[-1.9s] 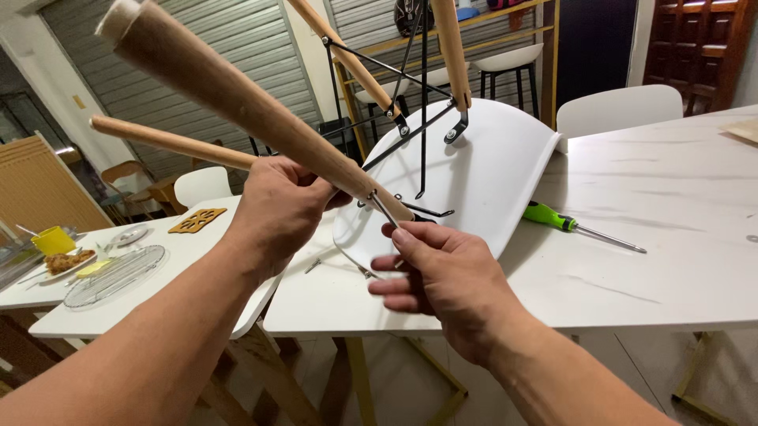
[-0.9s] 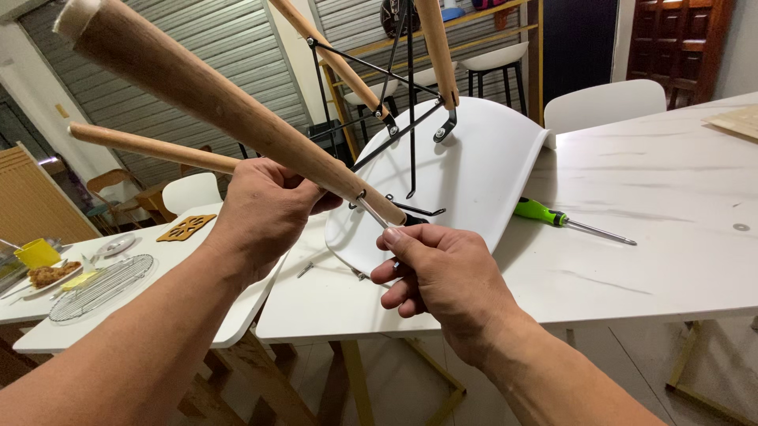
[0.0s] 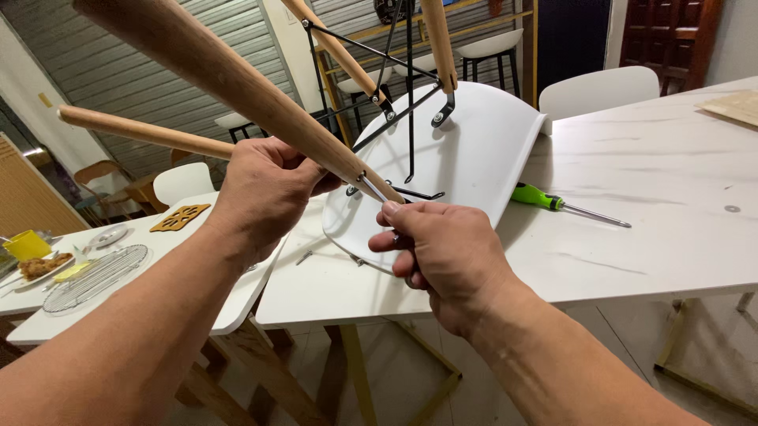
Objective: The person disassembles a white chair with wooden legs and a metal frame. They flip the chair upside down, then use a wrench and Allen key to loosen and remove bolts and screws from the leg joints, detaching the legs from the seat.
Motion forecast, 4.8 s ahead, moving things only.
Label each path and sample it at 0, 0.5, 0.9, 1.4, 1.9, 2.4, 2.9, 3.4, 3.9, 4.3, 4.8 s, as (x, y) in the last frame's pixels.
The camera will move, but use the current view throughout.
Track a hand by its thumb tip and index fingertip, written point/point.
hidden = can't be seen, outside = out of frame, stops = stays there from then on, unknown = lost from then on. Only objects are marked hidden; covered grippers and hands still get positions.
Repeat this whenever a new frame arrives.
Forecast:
silver Allen key: (378, 195) (375, 190) (374, 189) (375, 185) (382, 190) (395, 191) (391, 191) (386, 198) (381, 206) (385, 219) (388, 213)
black metal cross brace: hidden hidden hidden hidden hidden hidden hidden hidden (382, 177) (361, 179) (358, 174)
left hand: (335, 151)/(345, 162) (336, 150)/(345, 159) (335, 148)/(345, 159) (332, 148)/(341, 157) (331, 149)/(340, 158) (334, 150)/(344, 157) (330, 146)/(340, 153) (338, 154)/(340, 157) (327, 164)/(333, 169) (348, 179)/(352, 189) (340, 179)/(347, 179)
right hand: (390, 203)/(382, 223) (386, 191)/(379, 203) (390, 199)/(379, 212) (387, 184)/(374, 199) (404, 216)/(387, 195) (428, 201)/(445, 189) (420, 196)/(410, 188) (383, 236)/(377, 210) (404, 219)/(388, 207) (414, 251)/(399, 233) (423, 237)/(398, 219)

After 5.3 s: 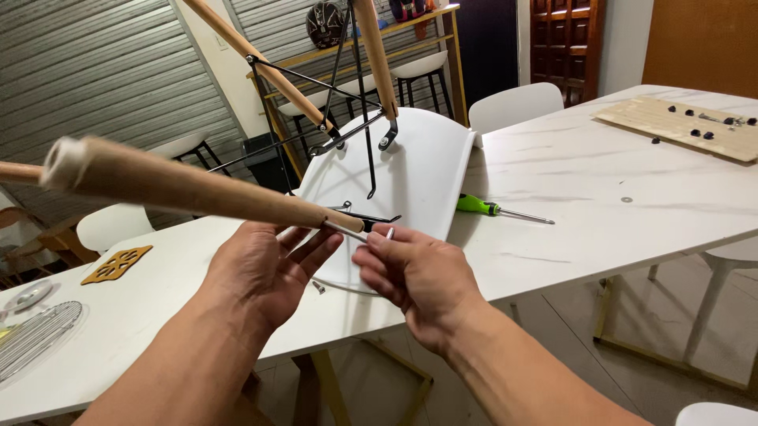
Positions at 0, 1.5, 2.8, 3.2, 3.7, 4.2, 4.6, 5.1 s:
silver Allen key: (354, 235) (420, 326) (332, 253) (433, 235) (422, 225) (374, 281) (348, 293) (377, 299)
black metal cross brace: (332, 209) (313, 208) (318, 215) (315, 215) (311, 214) stops
silver bolt: hidden hidden hidden (361, 217) (354, 209) (307, 289) (280, 303) hidden
left hand: (292, 207)/(303, 214) (306, 216)/(318, 222) (303, 213)/(315, 222) (302, 215)/(307, 220) (280, 227)/(304, 229) (311, 294)/(319, 296) (286, 304)/(288, 309) (304, 306)/(300, 300)
right hand: (373, 229)/(364, 226) (421, 306)/(420, 302) (351, 233)/(348, 254) (372, 224)/(367, 244) (362, 216)/(350, 232) (330, 299)/(321, 320) (310, 309)/(307, 327) (339, 316)/(341, 328)

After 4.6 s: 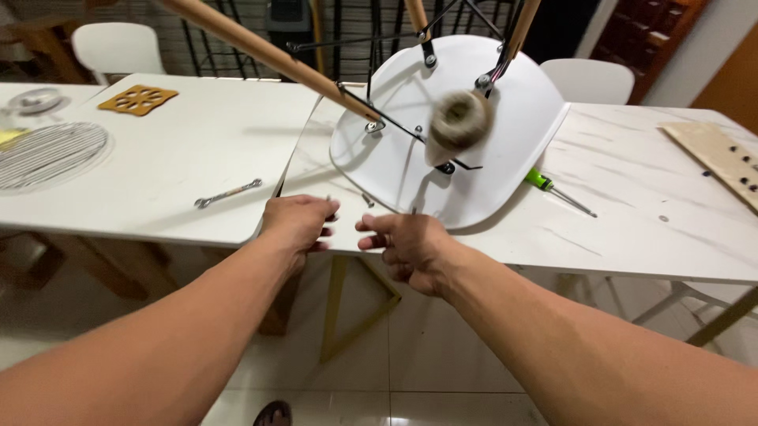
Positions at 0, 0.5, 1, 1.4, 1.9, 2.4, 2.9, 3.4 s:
silver Allen key: (413, 213) (438, 228) (467, 215) (492, 204) (526, 189) (450, 216) (398, 212) (384, 214)
black metal cross brace: (385, 118) (385, 118) (385, 118) (392, 128) (399, 118) (287, 191) (279, 182) (260, 156)
silver bolt: (328, 199) hidden hidden hidden hidden (313, 205) stops
left hand: (337, 202)/(335, 207) (337, 208)/(333, 201) (353, 201)/(348, 194) (399, 122)/(395, 145) (380, 115)/(387, 115) (277, 187)/(292, 187) (268, 181)/(280, 180) (250, 152)/(261, 155)
right hand: (372, 216)/(362, 231) (394, 231)/(391, 242) (414, 227)/(409, 232) (484, 164)/(468, 173) (479, 181)/(471, 189) (410, 215)/(400, 227) (359, 215)/(351, 224) (347, 211)/(344, 220)

